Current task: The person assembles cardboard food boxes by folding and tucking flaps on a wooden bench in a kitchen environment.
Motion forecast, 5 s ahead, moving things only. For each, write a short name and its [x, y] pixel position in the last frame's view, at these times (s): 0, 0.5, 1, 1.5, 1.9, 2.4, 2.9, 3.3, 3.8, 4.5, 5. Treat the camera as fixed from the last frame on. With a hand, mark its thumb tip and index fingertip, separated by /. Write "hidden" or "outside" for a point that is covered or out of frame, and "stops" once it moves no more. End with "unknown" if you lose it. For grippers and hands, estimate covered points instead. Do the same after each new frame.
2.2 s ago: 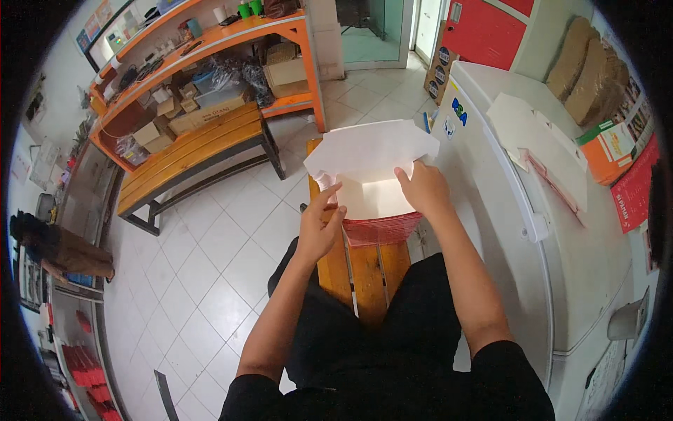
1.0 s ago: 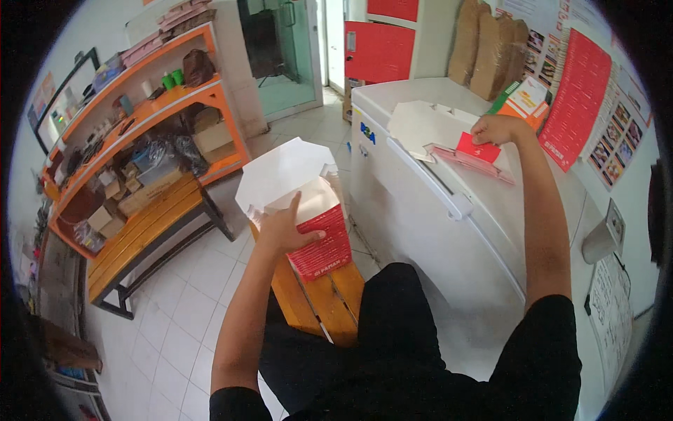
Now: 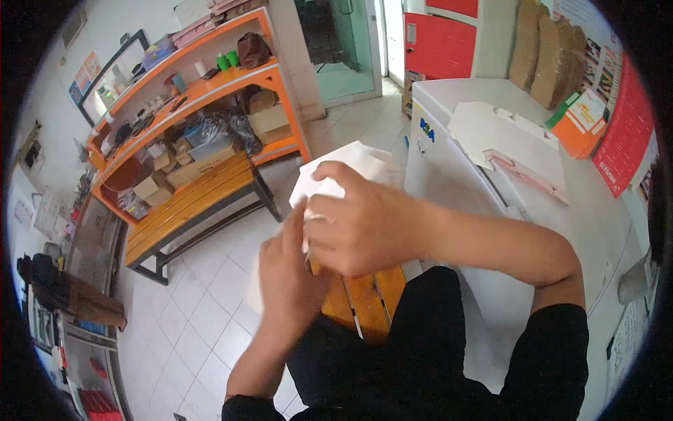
red and white cardboard box: [305, 247] [252, 292] [267, 300] [253, 321] [284, 326] [283, 324] [244, 323] [247, 336] [242, 321] [272, 321] [252, 280]
left hand: [324, 257]/[313, 225] [226, 313]/[224, 295] [241, 306]/[247, 295] [274, 329]/[273, 314] [291, 343]/[290, 339] [285, 347]/[275, 332] [293, 372]/[272, 325] [263, 334]/[259, 322] [261, 331]/[258, 321] [264, 346]/[244, 325] [279, 323]/[256, 299]
right hand: [328, 246]/[324, 242] [288, 360]/[286, 346] [312, 355]/[296, 336] [288, 335]/[296, 325] [296, 323]/[289, 300] [293, 340]/[290, 330] [286, 325]/[266, 294] [280, 345]/[263, 318] [275, 342]/[258, 315] [280, 326]/[276, 308] [316, 301]/[334, 285]

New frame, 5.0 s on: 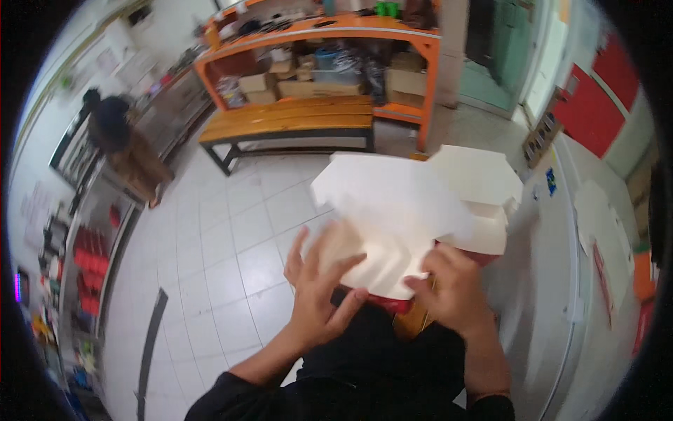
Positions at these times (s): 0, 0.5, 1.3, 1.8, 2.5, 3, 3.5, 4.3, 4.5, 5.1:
stack of red food boxes: [484, 226] [484, 226] [484, 226] [484, 226] [471, 257] [462, 248] stops
red and white cardboard box: [387, 232] [484, 246] [471, 207] [468, 213] [470, 213] stops
red and white cardboard box: [604, 247] [604, 247] [604, 247] [604, 247] [604, 247] [602, 242] [630, 167] [330, 292] [337, 265] [338, 271]
left hand: [356, 280]/[351, 246] [430, 292]/[439, 271] [431, 231]/[431, 210] [425, 235]/[442, 217] [435, 228]/[437, 199] [435, 217]/[435, 192] [514, 256]/[534, 220] [288, 253]/[296, 237] [307, 255]/[313, 241] [312, 257]/[321, 250]
right hand: [406, 280]/[431, 274] [491, 221]/[501, 203] [500, 222]/[507, 214] [506, 216]/[505, 212] [504, 212]/[508, 215] [601, 287]/[607, 270] [642, 221]/[642, 206] [332, 319]/[341, 307] [333, 313]/[336, 308] [336, 307]/[339, 300]

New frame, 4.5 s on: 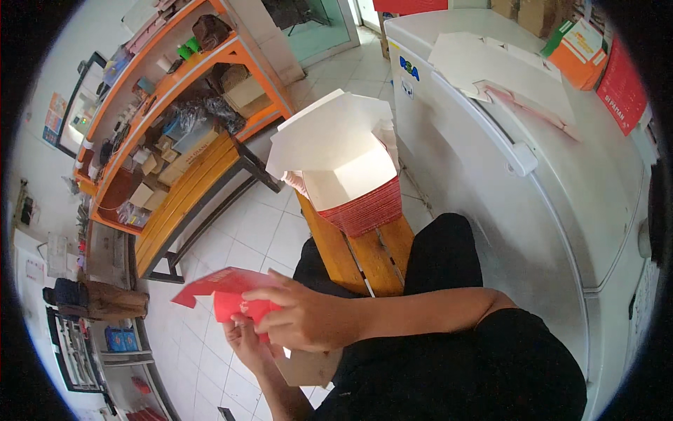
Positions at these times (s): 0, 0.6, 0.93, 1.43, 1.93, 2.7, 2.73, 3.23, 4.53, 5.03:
red and white cardboard box: [252, 310] [263, 312] [246, 292] [270, 319] [268, 299] [250, 323] [250, 323] [278, 311] [371, 158] [345, 149]
left hand: [237, 316]/[235, 301] [246, 312]/[250, 300] [283, 324]/[278, 310] [283, 331]/[275, 327] [327, 346]/[323, 344] [267, 315]/[260, 300] [269, 315]/[262, 300] [279, 320]/[279, 312] [335, 223]/[301, 191] [319, 200]/[309, 182]
right hand: [281, 346]/[279, 341] [284, 337]/[283, 331] [279, 326]/[269, 308] [290, 317]/[281, 307] [287, 247]/[284, 223] [288, 331]/[265, 312] [288, 328]/[264, 309] [298, 302]/[280, 283] [375, 137]/[385, 110] [382, 142]/[384, 125]

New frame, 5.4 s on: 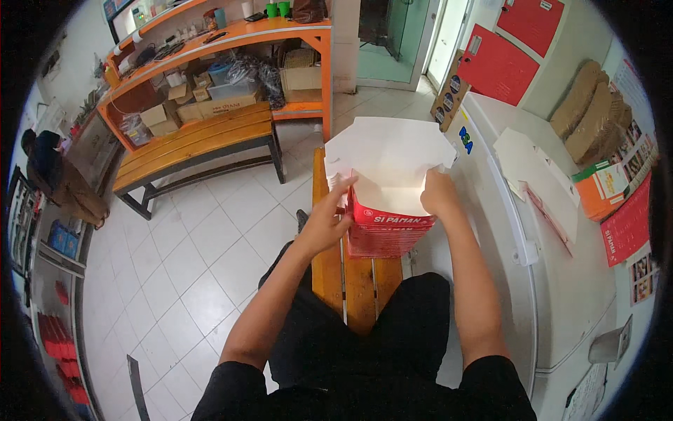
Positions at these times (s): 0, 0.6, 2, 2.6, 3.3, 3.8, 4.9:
stack of red food boxes: [383, 238] [389, 232] [371, 218] stops
left hand: [351, 215]/[357, 190] [354, 211]/[352, 189] [348, 253]/[337, 226] [343, 253]/[333, 233] [339, 253]/[338, 241] [343, 244]/[334, 229] [380, 247]/[385, 223]
right hand: [430, 188]/[429, 183] [413, 184]/[425, 172] [376, 252]/[398, 226] [379, 284]/[401, 233] [387, 283]/[400, 236] [387, 247]/[399, 226] [372, 273]/[397, 252]

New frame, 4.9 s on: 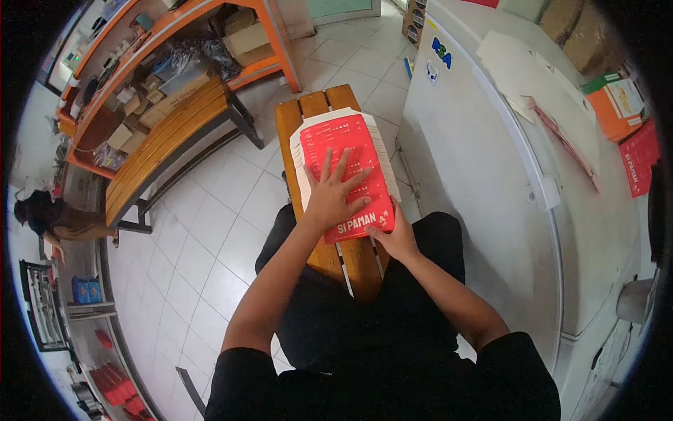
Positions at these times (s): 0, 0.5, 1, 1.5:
left hand: [368, 200]/[367, 170] [383, 202]/[382, 175] [384, 202]/[380, 174] [367, 181]/[370, 157]
right hand: [366, 231]/[392, 197] [378, 234]/[381, 196] [380, 232]/[379, 201] [372, 239]/[392, 189]

